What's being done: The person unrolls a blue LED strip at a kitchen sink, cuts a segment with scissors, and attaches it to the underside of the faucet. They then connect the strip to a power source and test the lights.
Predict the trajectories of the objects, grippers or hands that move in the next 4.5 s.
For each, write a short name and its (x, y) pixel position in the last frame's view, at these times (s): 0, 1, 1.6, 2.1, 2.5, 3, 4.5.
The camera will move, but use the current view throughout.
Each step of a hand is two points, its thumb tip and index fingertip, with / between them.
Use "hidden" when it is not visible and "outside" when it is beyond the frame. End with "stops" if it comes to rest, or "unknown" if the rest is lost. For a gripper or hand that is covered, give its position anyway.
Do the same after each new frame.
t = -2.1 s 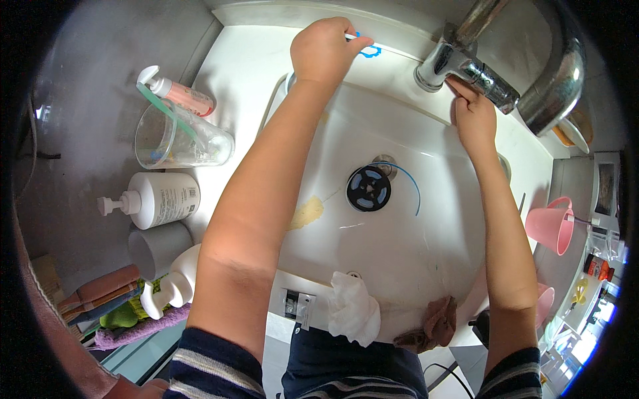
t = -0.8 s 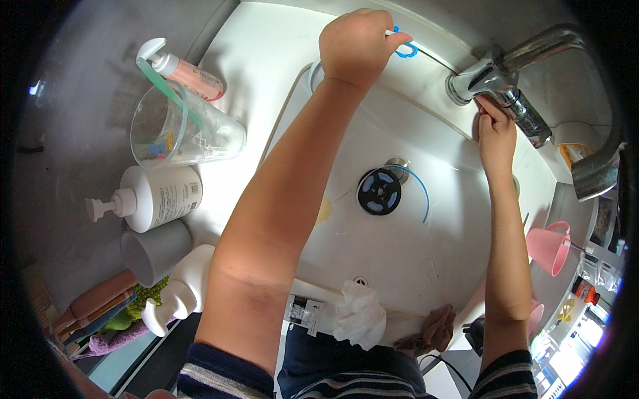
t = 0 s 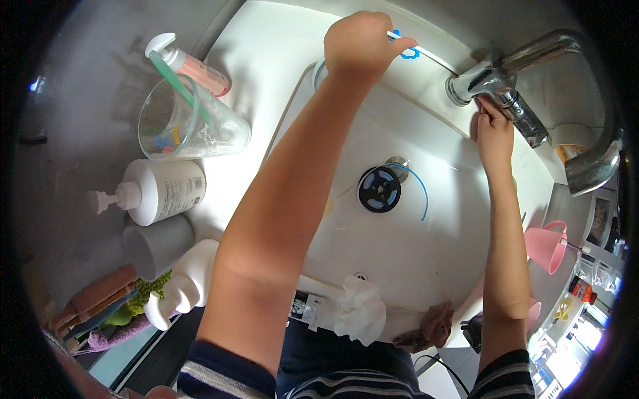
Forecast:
white strip with blue backing: (395, 36) (382, 28) (384, 29) (389, 34) (393, 39) stops
left hand: (408, 44)/(381, 38) (391, 34)/(367, 27) (397, 35)/(371, 28) (403, 42)/(381, 33) (403, 47)/(384, 38) (401, 47)/(385, 39) (405, 50)/(381, 43)
right hand: (484, 112)/(477, 98) (476, 107)/(464, 87) (476, 106)/(469, 85) (433, 117)/(436, 84) (427, 88)/(428, 69) (421, 69)/(423, 66) (416, 90)/(420, 67)

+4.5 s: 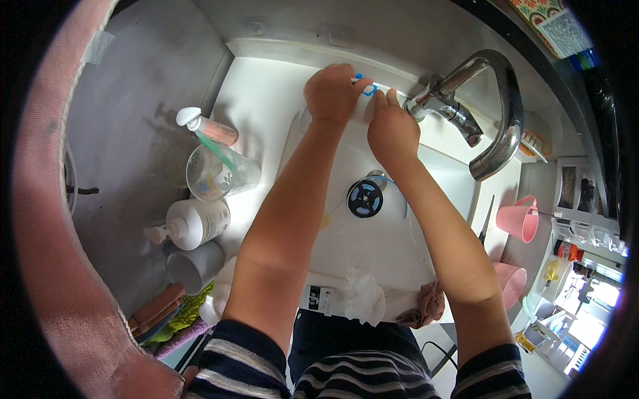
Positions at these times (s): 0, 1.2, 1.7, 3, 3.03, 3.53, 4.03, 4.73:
left hand: (370, 83)/(350, 81) (370, 80)/(349, 83) (367, 81)/(345, 82) (404, 121)/(407, 94) (403, 121)/(404, 94) (391, 114)/(389, 90) (394, 109)/(389, 90) (399, 111)/(391, 95)
right hand: (382, 116)/(383, 95) (385, 114)/(375, 91) (394, 120)/(382, 96) (447, 143)/(437, 127) (445, 138)/(435, 122) (429, 110)/(418, 99) (430, 117)/(424, 109) (428, 117)/(420, 102)

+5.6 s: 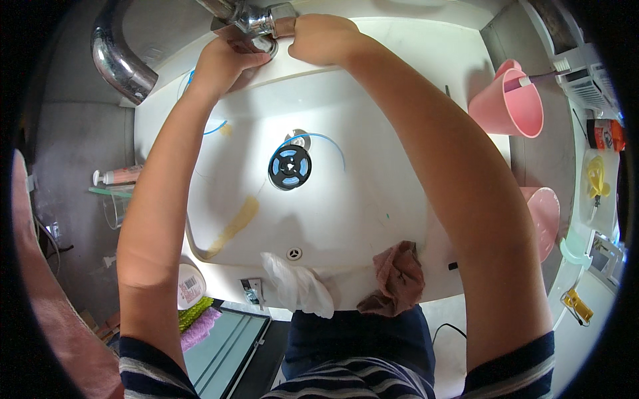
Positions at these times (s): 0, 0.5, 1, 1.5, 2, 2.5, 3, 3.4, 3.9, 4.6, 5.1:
black-handled scissors: (447, 93) (447, 93) (454, 145) (431, 139) (304, 37) (299, 33) (291, 34) (284, 34) (290, 34) (289, 34) hidden
left hand: (265, 58)/(256, 50) (268, 56)/(259, 54) (269, 61)/(246, 60) (268, 59)/(249, 61) (263, 61)/(248, 58) (258, 60)/(245, 60) (258, 60)/(247, 56) (261, 60)/(252, 56) (263, 60)/(253, 57) (265, 64)/(247, 62) (263, 61)/(249, 54)
right hand: (304, 45)/(301, 43) (314, 48)/(306, 40) (443, 180)/(458, 153) (424, 153)/(432, 132) (330, 21)/(325, 26) (320, 15)/(316, 18) (291, 22)/(289, 25) (301, 15)/(299, 20) (311, 15)/(309, 21) (305, 15)/(304, 20) (305, 22)/(310, 23)

